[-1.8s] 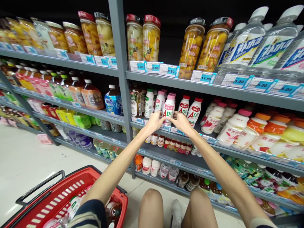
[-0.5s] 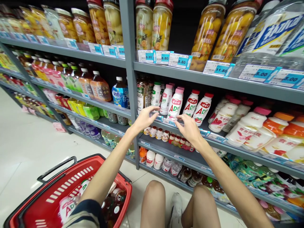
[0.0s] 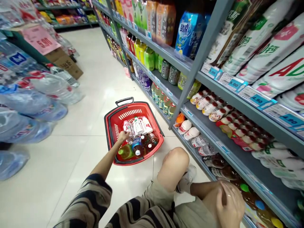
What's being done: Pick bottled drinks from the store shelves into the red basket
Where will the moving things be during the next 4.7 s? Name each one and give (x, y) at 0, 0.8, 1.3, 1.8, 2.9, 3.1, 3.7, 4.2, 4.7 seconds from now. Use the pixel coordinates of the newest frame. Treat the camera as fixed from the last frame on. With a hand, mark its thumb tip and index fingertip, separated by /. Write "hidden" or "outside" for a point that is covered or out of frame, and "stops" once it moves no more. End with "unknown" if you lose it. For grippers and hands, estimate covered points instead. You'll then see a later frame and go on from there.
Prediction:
pink-capped white AD milk bottle: (283, 73) (283, 73) (283, 73) (283, 73) (283, 73) (283, 73) (297, 66) (299, 67) (300, 68)
pink-capped white AD milk bottle: (128, 129) (136, 132) (145, 135) hidden hidden hidden hidden hidden hidden
right hand: (219, 190)/(219, 182) (222, 192)/(220, 184) (200, 171)/(197, 161) (303, 214)/(276, 154) (282, 51)/(302, 25) (270, 56)/(288, 36) (278, 82)/outside (278, 85)/(300, 73) (287, 88)/(300, 73)

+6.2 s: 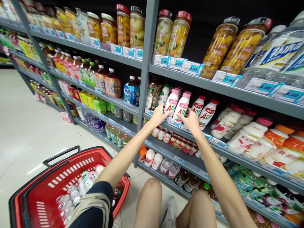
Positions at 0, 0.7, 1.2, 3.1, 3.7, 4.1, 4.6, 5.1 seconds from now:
green-capped white AD milk bottle: (86, 182) (86, 182) (86, 182) hidden (146, 179) (157, 159) (162, 114) (157, 96)
right hand: (177, 114)/(182, 110) (177, 116)/(182, 113) (177, 117)/(182, 112) (173, 198)/(168, 194) (150, 179)/(155, 159) (163, 148)/(168, 138) (160, 108)/(164, 97) (153, 95)/(156, 86)

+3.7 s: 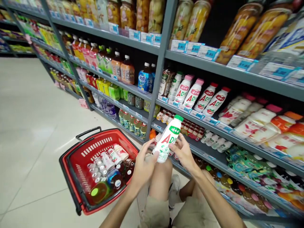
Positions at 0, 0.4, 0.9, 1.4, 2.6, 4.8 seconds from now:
green-capped white AD milk bottle: (168, 139) (177, 120) (178, 94) (172, 82) (172, 88) (170, 87)
cream Nutri-Express bottle with a pink cap: (121, 152) (121, 152) (121, 152) (121, 152) (121, 152) (149, 139)
left hand: (160, 152)/(157, 140) (172, 123)/(173, 118) (175, 104)/(174, 93) (170, 90)/(169, 84) (170, 96)/(170, 92) (145, 152)/(138, 151)
right hand: (167, 145)/(170, 135) (180, 121)/(182, 116) (179, 89)/(181, 81) (169, 81)/(172, 73) (174, 73)/(177, 72) (174, 160)/(169, 157)

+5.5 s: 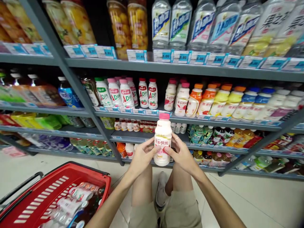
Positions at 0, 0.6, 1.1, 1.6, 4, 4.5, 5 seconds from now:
cream Nutri-Express bottle with a pink cap: (162, 141) (170, 87) (170, 97) stops
left hand: (162, 146)/(161, 135) (170, 97)/(167, 85) (170, 104)/(170, 98) (173, 104)/(171, 100) unknown
right hand: (165, 146)/(166, 130) (171, 90)/(172, 72) (172, 95)/(173, 87) (183, 91)/(186, 81) (169, 166)/(165, 164) (167, 164)/(164, 162) (144, 162)/(142, 161)

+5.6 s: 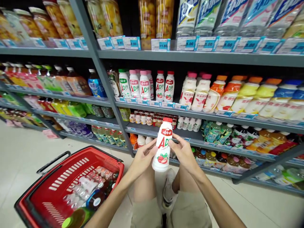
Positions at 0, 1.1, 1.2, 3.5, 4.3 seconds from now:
red-capped strawberry AD milk bottle: (163, 145) (152, 83) (154, 84) hidden (155, 87)
red-capped strawberry AD milk bottle: (88, 186) (88, 186) (88, 186) (92, 170) (155, 134)
left hand: (159, 148)/(161, 138) (153, 95)/(155, 87) unknown
right hand: (169, 142)/(167, 132) (155, 88)/(158, 82) (156, 89)/(159, 84) (173, 157)/(172, 153) (157, 133)/(157, 123)

